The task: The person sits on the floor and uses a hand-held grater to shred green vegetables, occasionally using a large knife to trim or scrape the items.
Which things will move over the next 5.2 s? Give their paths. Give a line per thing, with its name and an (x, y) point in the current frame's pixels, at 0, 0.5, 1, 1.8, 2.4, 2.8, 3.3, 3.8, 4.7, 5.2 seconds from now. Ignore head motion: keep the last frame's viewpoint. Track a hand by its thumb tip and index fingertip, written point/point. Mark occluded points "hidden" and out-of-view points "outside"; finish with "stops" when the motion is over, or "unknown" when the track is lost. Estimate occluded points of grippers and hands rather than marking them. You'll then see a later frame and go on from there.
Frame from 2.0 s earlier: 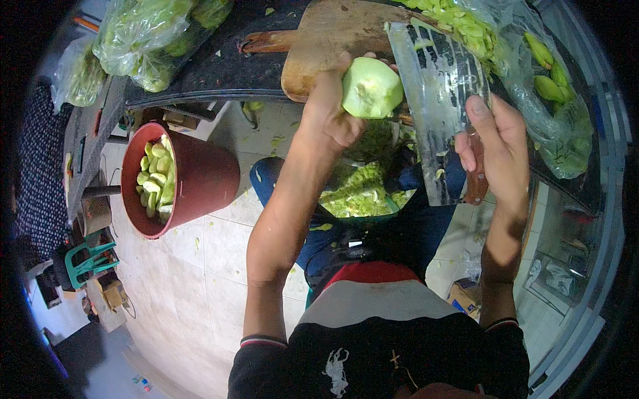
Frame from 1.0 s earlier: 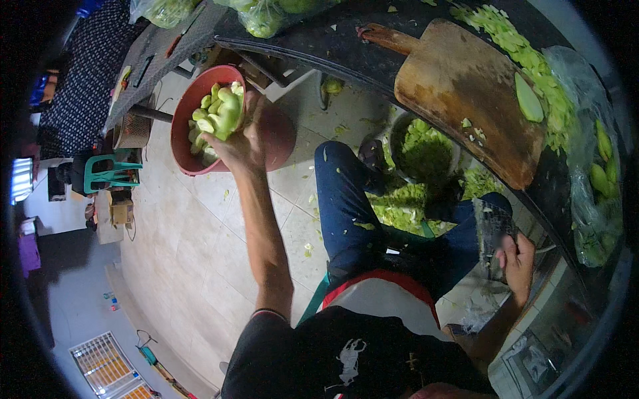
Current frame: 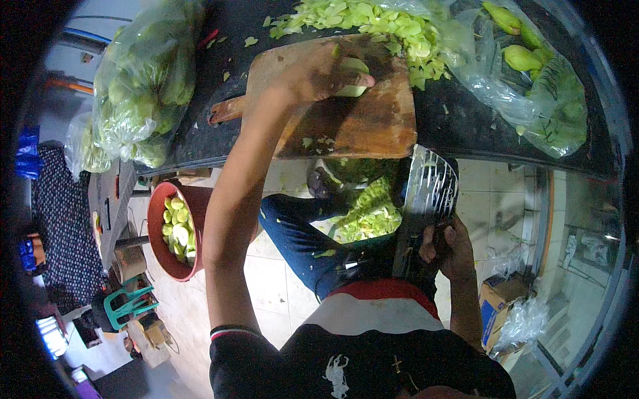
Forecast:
large cleaver with wooden handle: (427, 207) (410, 184) (376, 206) (364, 214) (357, 220) (361, 222) (364, 225) (374, 219) (370, 216) (363, 227)
peeled chayote half: (350, 78) (280, 101) (305, 212) (316, 224) (318, 227) (322, 230) (322, 226) (324, 232) (330, 236) (324, 226)
left hand: (374, 85)/(370, 60) (252, 87)/(279, 82) (274, 212)/(292, 188) (286, 211)/(318, 191) (289, 214)/(323, 199) (301, 208)/(335, 210) (298, 204)/(327, 200) (305, 203)/(335, 207) (318, 206)/(344, 213) (298, 209)/(326, 203)
right hand: (452, 227)/(437, 222) (436, 216)/(422, 207) (393, 222)/(396, 209) (375, 208)/(386, 198) (371, 214)/(376, 197) (376, 209)/(380, 194) (375, 217)/(384, 213) (382, 206)/(388, 193) (380, 204)/(382, 188) (374, 218)/(381, 215)

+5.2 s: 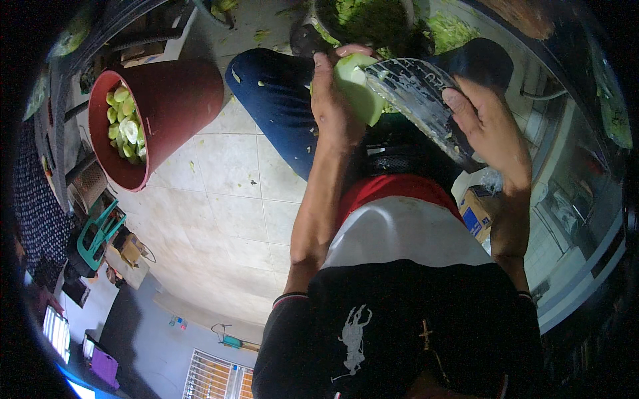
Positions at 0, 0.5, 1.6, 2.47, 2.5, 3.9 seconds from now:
large cleaver with wooden handle: (419, 102) (412, 103) (420, 87) (421, 74) (422, 67) (421, 64)
peeled chayote half: (358, 88) (355, 77) (360, 69) hidden hidden hidden
left hand: (314, 55)/(363, 52) (304, 59)/(352, 44) (306, 42)/(358, 28) (346, 67)/(369, 46) (419, 73)/(420, 44) (309, 15)/(383, 18)
right hand: (447, 94)/(446, 92) (440, 102)/(437, 103) (453, 114)/(454, 99) (444, 88)/(439, 78) (442, 84)/(436, 76) (439, 78)/(440, 77)

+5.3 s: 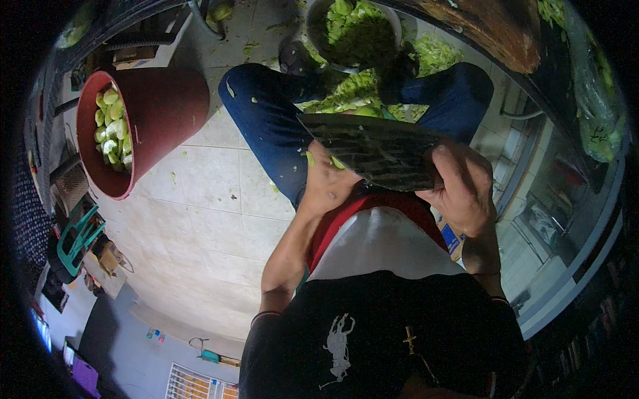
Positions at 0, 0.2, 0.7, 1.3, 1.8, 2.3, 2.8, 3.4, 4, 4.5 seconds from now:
large cleaver with wooden handle: (377, 152) (377, 156) (393, 119) (409, 109) (365, 173) (360, 175) (353, 192) (356, 174) (351, 203) (360, 188)
whole green chayote: (354, 135) (358, 138) (348, 145) (344, 137) (341, 133) (340, 134) (340, 141) (331, 140) (341, 145) (340, 145)
left hand: (373, 167)/(354, 125) (373, 165)/(353, 122) (330, 152)/(348, 125) (320, 117)/(357, 114) (311, 119)/(346, 113) (307, 124)/(338, 115) (309, 130)/(341, 120) (302, 136)/(340, 126) stops
right hand: (415, 192)/(424, 152) (415, 192)/(427, 153) (426, 145)/(435, 142) (418, 141)/(423, 139) (391, 176)/(388, 166) (390, 171)/(389, 167) (393, 186)/(389, 182) (396, 166)/(392, 158) (394, 196)/(390, 187) (399, 184)/(400, 176)

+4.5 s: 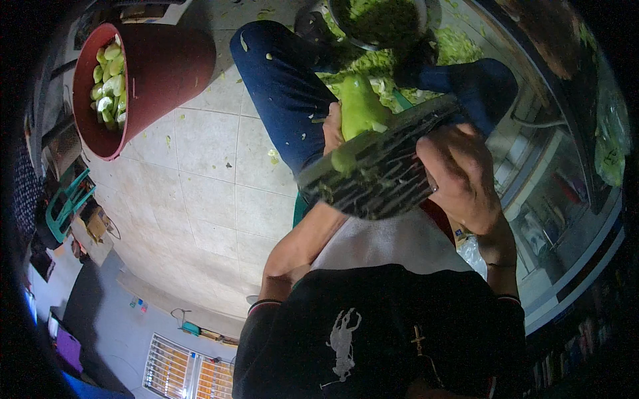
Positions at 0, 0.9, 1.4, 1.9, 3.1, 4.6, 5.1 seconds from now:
large cleaver with wooden handle: (381, 163) (384, 151) (419, 77) (384, 163) (385, 155) (427, 91) (376, 190)
whole green chayote: (363, 113) (361, 114) (364, 143) (362, 120) (357, 120) (367, 147) (350, 129)
left hand: (323, 103)/(367, 95) (322, 122)/(366, 107) (336, 120)/(377, 116) (333, 106)/(372, 101) (325, 127)/(375, 120) (332, 121)/(382, 115) (308, 112)/(357, 107)
right hand: (424, 164)/(428, 154) (422, 160)/(428, 148) (447, 108)/(450, 88) (426, 164)/(437, 156) (421, 161)/(430, 148) (437, 119)/(439, 103) (417, 193)/(416, 189)

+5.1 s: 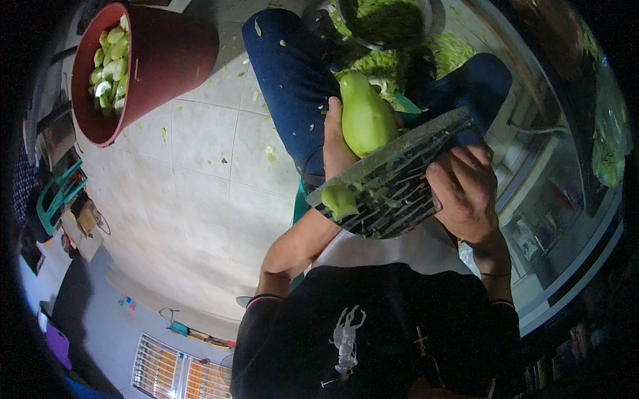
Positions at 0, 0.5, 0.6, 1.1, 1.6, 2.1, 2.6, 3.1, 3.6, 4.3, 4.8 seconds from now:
large cleaver with wooden handle: (391, 180) (396, 161) (398, 155) (398, 161) (409, 137) (401, 166) (441, 120) (407, 132) (426, 115) (403, 187) (433, 125)
whole green chayote: (366, 117) (364, 107) (366, 106) (375, 109) (370, 115) (377, 114) (380, 126) (382, 134) (379, 130) (370, 119) (337, 141)
left hand: (324, 98)/(375, 96) (322, 93)/(365, 86) (328, 97)/(370, 92) (335, 98)/(384, 94) (333, 102)/(377, 95) (342, 101)/(388, 96) (345, 107)/(385, 94) (389, 145)/(382, 104) (342, 101)/(391, 88) (314, 112)/(376, 93) (274, 127)/(334, 94)
right hand: (432, 184)/(433, 178) (435, 162)/(435, 159) (437, 155)/(438, 151) (439, 167)/(448, 161) (445, 146)/(450, 130) (439, 170)/(455, 161) (454, 143)/(460, 113) (436, 149)/(443, 122) (446, 137)/(453, 114) (436, 190)/(444, 187) (463, 162)/(470, 162)

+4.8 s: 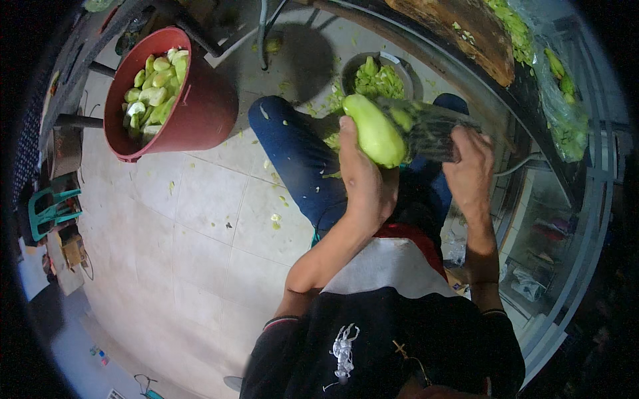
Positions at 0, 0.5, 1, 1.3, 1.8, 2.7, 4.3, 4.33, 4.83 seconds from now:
large cleaver with wooden handle: (427, 130) (406, 167) (428, 175) (429, 186) (425, 133) (403, 156) (372, 160) (373, 157) (409, 145)
whole green chayote: (375, 132) (380, 119) (400, 140) (408, 144) (404, 166) (365, 151) (339, 142) (339, 142) (357, 146)
left hand: (339, 116)/(371, 106) (341, 112)/(387, 108) (370, 136)/(393, 129) (375, 136)/(405, 128) (367, 154)/(389, 136) (332, 151)/(358, 137) (313, 144)/(335, 119) (312, 145)/(335, 120) (322, 145)/(350, 127)
right hand: (452, 151)/(456, 144) (432, 167)/(450, 161) (452, 177)/(464, 170) (453, 187)/(467, 184) (440, 143)/(453, 133) (426, 153)/(431, 148) (403, 147)/(401, 145) (403, 140)/(403, 138) (426, 143)/(427, 137)

